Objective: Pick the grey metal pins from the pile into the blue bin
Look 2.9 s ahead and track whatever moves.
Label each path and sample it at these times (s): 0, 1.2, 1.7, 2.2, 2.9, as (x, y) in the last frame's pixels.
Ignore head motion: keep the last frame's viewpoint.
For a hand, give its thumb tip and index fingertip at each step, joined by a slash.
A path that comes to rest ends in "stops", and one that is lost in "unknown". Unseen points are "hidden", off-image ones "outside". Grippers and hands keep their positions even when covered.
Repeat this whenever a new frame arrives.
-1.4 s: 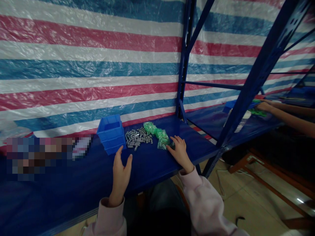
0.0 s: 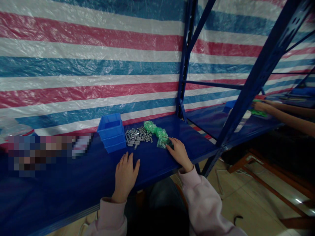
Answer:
blue plastic bin: (110, 125) (111, 124) (111, 125) (107, 125) (142, 162)
left hand: (138, 160)/(133, 153) (122, 132)/(112, 124) (117, 129)/(105, 127) (100, 140)/(91, 138) (126, 164)/(126, 158)

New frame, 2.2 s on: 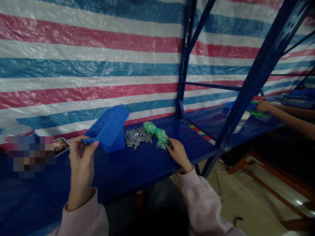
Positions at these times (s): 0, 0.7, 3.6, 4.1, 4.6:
blue plastic bin: (107, 126) (142, 162) (144, 154) stops
small green plastic packet: (169, 143) (169, 143) (174, 146) (172, 142) (159, 139)
left hand: (100, 140)/(91, 138) (125, 164)/(126, 158) unknown
right hand: (168, 145)/(168, 138) (167, 145)/(168, 138) (176, 148)/(174, 141) (176, 142)/(174, 139) (160, 136)/(158, 132)

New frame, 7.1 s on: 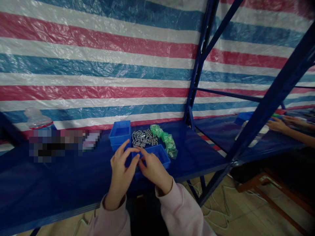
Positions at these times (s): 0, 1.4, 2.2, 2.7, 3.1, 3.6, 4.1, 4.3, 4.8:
small green plastic packet: hidden (172, 151) (174, 150) (162, 144) (143, 151) (140, 160) (147, 158) (145, 153) (143, 156)
right hand: (141, 160)/(137, 146) (171, 151)/(174, 149) (175, 152)/(176, 145) (163, 144)/(164, 142) (144, 154)/(144, 151) (142, 153)/(141, 155) (150, 152)/(148, 154) (148, 150)/(148, 153) (148, 155)/(147, 156)

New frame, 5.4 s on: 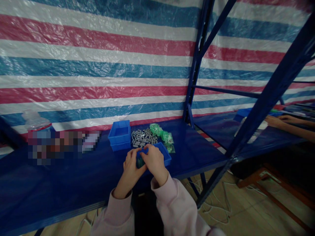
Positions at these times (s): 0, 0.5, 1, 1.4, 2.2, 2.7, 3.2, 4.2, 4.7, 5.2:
small green plastic packet: (170, 148) (171, 147) (171, 147) (168, 141) (140, 161) (139, 163) (139, 163) (139, 163) hidden hidden
small green plastic packet: hidden hidden hidden hidden (168, 138) (168, 138) (169, 142) (153, 147) (141, 159) (140, 161)
left hand: (144, 162)/(141, 150) (143, 159)/(141, 161) (143, 159)/(141, 161) (144, 159)/(141, 161) (144, 162)/(144, 157) (142, 162)/(141, 163) (142, 162)/(141, 163) (142, 162)/(141, 162) (144, 161)/(143, 152) (143, 161)/(142, 158)
right hand: (142, 153)/(143, 149) (160, 145)/(159, 138) (170, 150)/(173, 147) (169, 142)/(169, 144) (149, 161)/(142, 164) (168, 142)/(165, 136) (167, 148)/(165, 146) (156, 146)/(156, 144) (146, 156)/(144, 145) (152, 151)/(144, 141)

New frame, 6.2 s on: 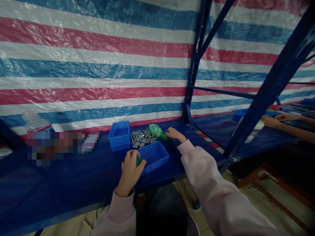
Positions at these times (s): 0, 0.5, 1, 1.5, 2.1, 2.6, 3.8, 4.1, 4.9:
small green plastic packet: (164, 136) (164, 134) (153, 136) (139, 158) (140, 160) (139, 160) hidden hidden hidden
small green plastic packet: hidden hidden hidden (168, 139) (168, 139) hidden (139, 158) (139, 157) (140, 160)
left hand: (142, 159)/(141, 158) (141, 160)/(140, 157) (141, 160)/(140, 157) (142, 159)/(141, 155) (144, 159)/(141, 153) (142, 160)/(141, 154) (143, 159)/(140, 154) (145, 160)/(140, 149) (143, 161)/(142, 156)
right hand: (167, 133)/(167, 136) (167, 130)/(165, 131) (156, 135)/(155, 137) (144, 154)/(143, 156) (147, 154)/(142, 152) unknown

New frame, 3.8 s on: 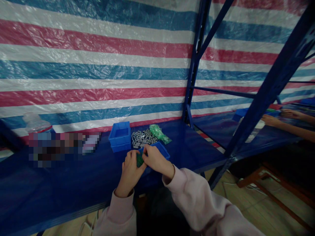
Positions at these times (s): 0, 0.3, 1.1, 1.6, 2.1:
small green plastic packet: (165, 140) (165, 140) (164, 138) (163, 138) (161, 133)

